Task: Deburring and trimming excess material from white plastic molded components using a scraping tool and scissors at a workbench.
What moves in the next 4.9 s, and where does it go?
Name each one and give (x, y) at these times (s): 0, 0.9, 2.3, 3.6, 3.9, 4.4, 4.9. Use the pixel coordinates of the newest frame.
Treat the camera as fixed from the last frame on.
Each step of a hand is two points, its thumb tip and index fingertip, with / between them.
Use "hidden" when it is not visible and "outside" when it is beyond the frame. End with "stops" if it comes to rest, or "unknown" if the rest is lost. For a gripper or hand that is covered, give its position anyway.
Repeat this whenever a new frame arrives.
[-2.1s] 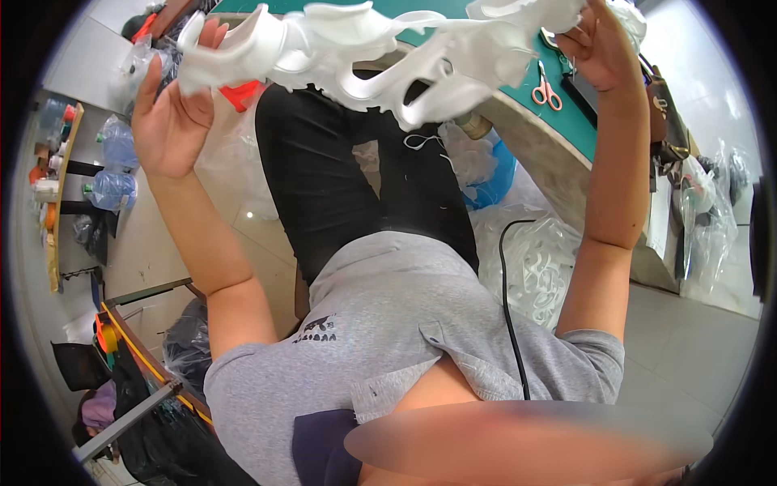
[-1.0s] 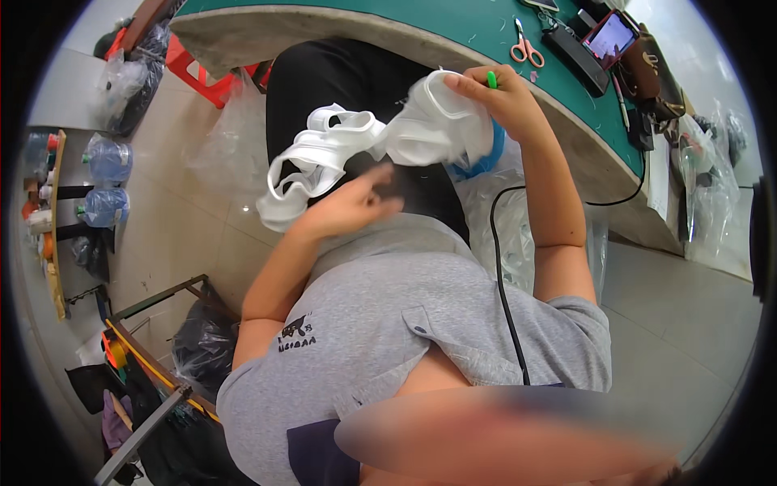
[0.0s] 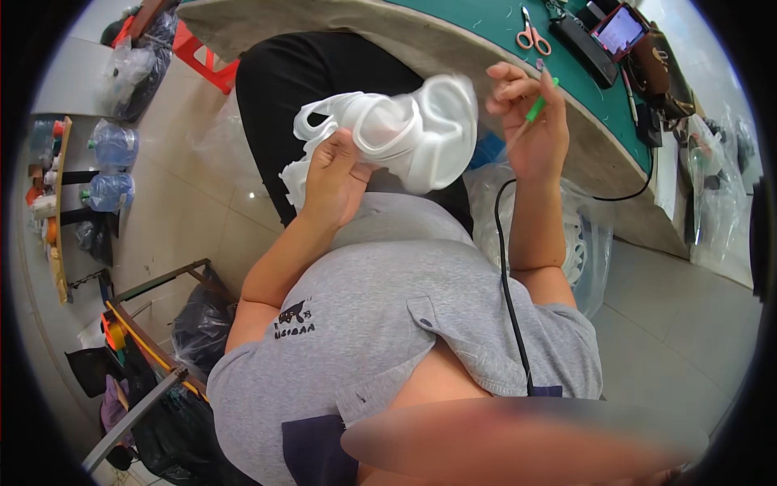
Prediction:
white molded plastic sheet: (388, 136) (373, 158) (383, 161) stops
pink-handled scissors: (531, 33) (531, 33) (483, 78) (432, 189) stops
green-handled scraping tool: (538, 104) (482, 88) (499, 71) (456, 191) (452, 189) (446, 191) (444, 195)
left hand: (338, 131)/(368, 115) (359, 146)/(381, 139) (375, 150)/(383, 128) (374, 171)/(360, 145) (369, 170)/(356, 146) stops
right hand: (542, 77)/(507, 91) (447, 103)/(439, 110) (478, 74)/(479, 67) (445, 199)/(436, 186) (444, 200)/(432, 184) stops

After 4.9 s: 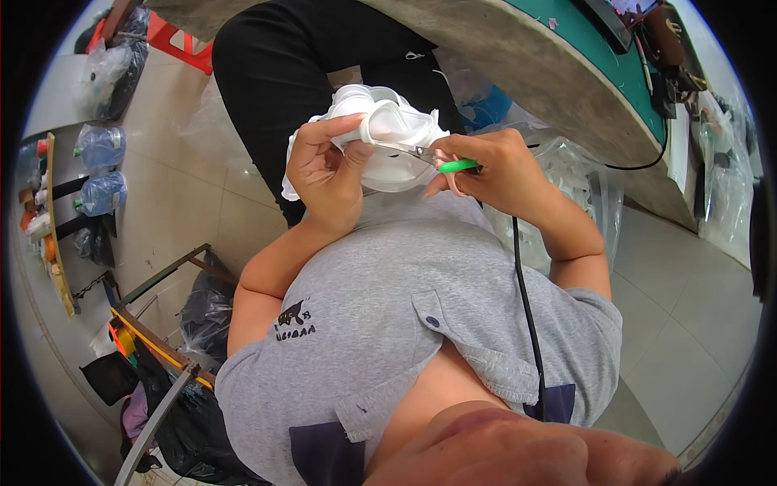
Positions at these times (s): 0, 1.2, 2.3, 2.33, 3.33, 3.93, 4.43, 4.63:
pink-handled scissors: (437, 160) (454, 127) (542, 12) stops
green-handled scraping tool: (455, 166) (481, 142) (631, 9) (628, 7) (656, 27) (481, 127) (469, 152) (462, 171)
left hand: (370, 143)/(350, 118) (369, 134)/(345, 106) (373, 121)/(395, 117) (372, 122)/(395, 117) (373, 119)/(397, 115) (372, 125)/(384, 107) stops
right hand: (456, 175)/(437, 155) (453, 140)/(454, 125) (639, 19)/outside (638, 17)/outside (656, 17)/(659, 13) (426, 140)/(428, 128) (419, 145)/(422, 132) (429, 129)/(428, 117)

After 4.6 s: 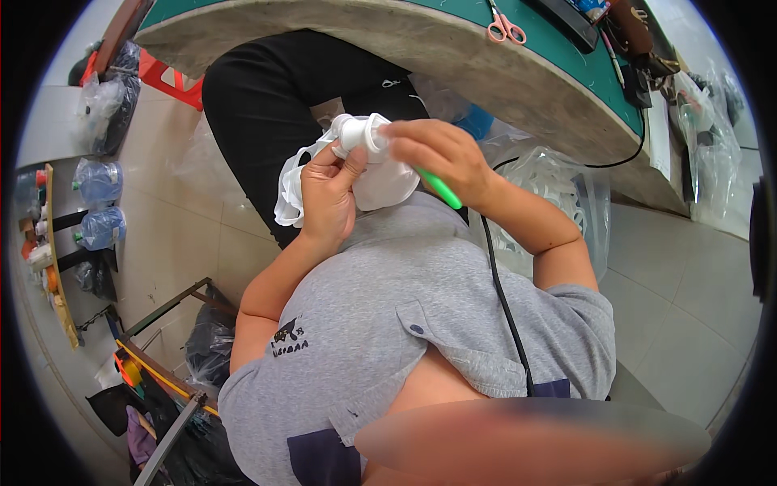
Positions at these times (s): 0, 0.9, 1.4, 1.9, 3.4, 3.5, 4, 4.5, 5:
white molded plastic sheet: (364, 164) (389, 150) (367, 132) (374, 133) (397, 122) (406, 124) (405, 134) (393, 134) (396, 139)
green-handled scraping tool: (437, 187) (609, 146) (510, 93) hidden (623, 218) (620, 208) (489, 123) (501, 99) (455, 120)
white goggle-shaped gasket: hidden hidden hidden (474, 64) (584, 212) hidden hidden hidden hidden
left hand: (356, 150)/(361, 134) (297, 126)/(314, 143) (344, 140)/(354, 120) (287, 130)/(296, 126) (400, 170)/(393, 158) (400, 156)/(398, 156) (372, 118)/(395, 108) (360, 121)/(381, 112) (365, 129)/(384, 116)
right hand: (404, 152)/(401, 141) (587, 188)/(579, 186) (463, 93)/(461, 91) (553, 62)/(531, 37) (604, 198)/(616, 203) (597, 188)/(611, 195) (451, 104)/(451, 94) (470, 68)/(473, 73) (414, 103)/(426, 99)

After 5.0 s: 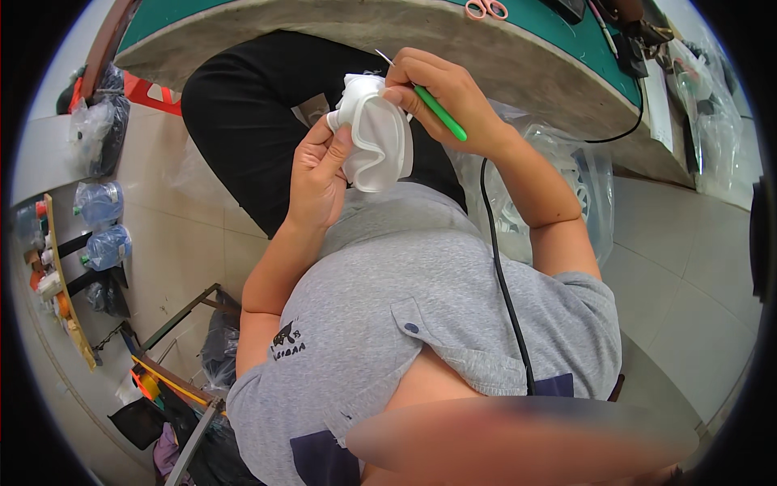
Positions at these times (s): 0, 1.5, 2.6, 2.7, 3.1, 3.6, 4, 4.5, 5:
white molded plastic sheet: (375, 134) (375, 137) (375, 132) (377, 126) (363, 154) (363, 162) (361, 152) (364, 131) (362, 114)
green-handled scraping tool: (435, 107) (443, 123) (445, 106) (442, 105) (422, 120) (416, 141) (436, 128) (489, 75) (492, 114)
left hand: (343, 127)/(362, 111) (367, 115)/(356, 113) (316, 107)/(345, 101) (325, 112)/(365, 110) (327, 117)/(363, 111) (331, 113)/(363, 110) (327, 112)/(362, 106) (303, 104)/(347, 94) (377, 162)/(347, 79)
right hand: (389, 94)/(402, 89) (387, 116)/(390, 117) (395, 88)/(386, 97) (394, 84)/(385, 94) (378, 109)/(380, 95) (380, 112)/(353, 92) (394, 102)/(378, 79) (451, 41)/(449, 38) (435, 102)/(405, 81)

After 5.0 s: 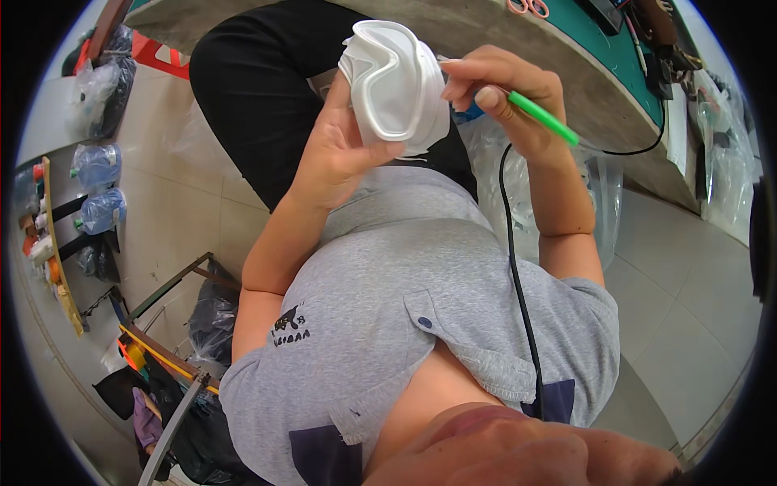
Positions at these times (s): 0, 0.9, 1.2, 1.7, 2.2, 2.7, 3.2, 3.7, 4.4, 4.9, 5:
white molded plastic sheet: (393, 91) (394, 85) (404, 90) (370, 117) (374, 90) (380, 102) (373, 112) (388, 116) (420, 97) (425, 105) (419, 105)
green-handled scraping tool: (535, 114) (468, 171) (560, 76) (526, 35) (475, 148) (522, 73) (458, 132) (498, 132) (621, 185) (542, 110) (525, 93)
white goggle-shaped gasket: hidden hidden hidden hidden hidden hidden hidden hidden (548, 117) (456, 75) (436, 68)
left hand: (405, 144)/(380, 52) (394, 118)/(360, 59) (393, 145)/(371, 67) (333, 151)/(329, 69) (288, 106)/(306, 53) (336, 116)/(352, 101) (354, 104)/(363, 80) (359, 126)/(380, 93) (305, 104)/(315, 88) (400, 164)/(398, 128) (405, 152)/(400, 130)
right hand: (480, 91)/(448, 63) (420, 138)/(421, 122) (521, 22)/(515, 17) (485, 41)/(469, 43) (429, 123)/(449, 107) (483, 52)/(472, 27) (403, 111)/(396, 101) (446, 102)/(432, 94) (601, 137)/(628, 146) (505, 73)/(515, 52) (483, 59)/(492, 35)

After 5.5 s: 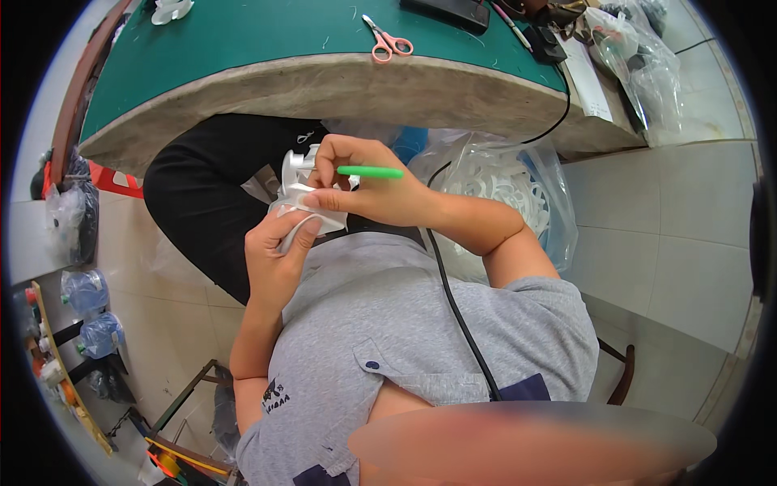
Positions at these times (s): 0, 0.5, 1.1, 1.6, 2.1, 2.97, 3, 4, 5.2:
white molded plastic sheet: (306, 200) (303, 179) (287, 196) (284, 186) (284, 190) (332, 175) (334, 176) (320, 194) (323, 197)
green-handled scraping tool: (368, 173) (471, 76) hidden hidden (594, 173) (398, 111) (403, 114) (413, 150) (391, 192)
white goggle-shaped gasket: (348, 111) (372, 82) (422, 103) (443, 111) (543, 159) hidden hidden hidden hidden
left hand: (314, 223)/(316, 214) (212, 236)/(220, 228) (269, 213)/(258, 222) (287, 214)/(271, 223) (259, 186)/(246, 177) (322, 214)/(317, 201) (321, 215)/(318, 202) (294, 170)/(311, 165) (320, 191)/(315, 151)
right hand: (310, 199)/(331, 186) (414, 48)/(396, 45) (438, 55)/(445, 75) (464, 72)/(472, 90) (563, 145)/(566, 156) (350, 128)/(364, 110) (357, 128)/(371, 110) (367, 148)/(347, 114) (359, 171)/(350, 161)

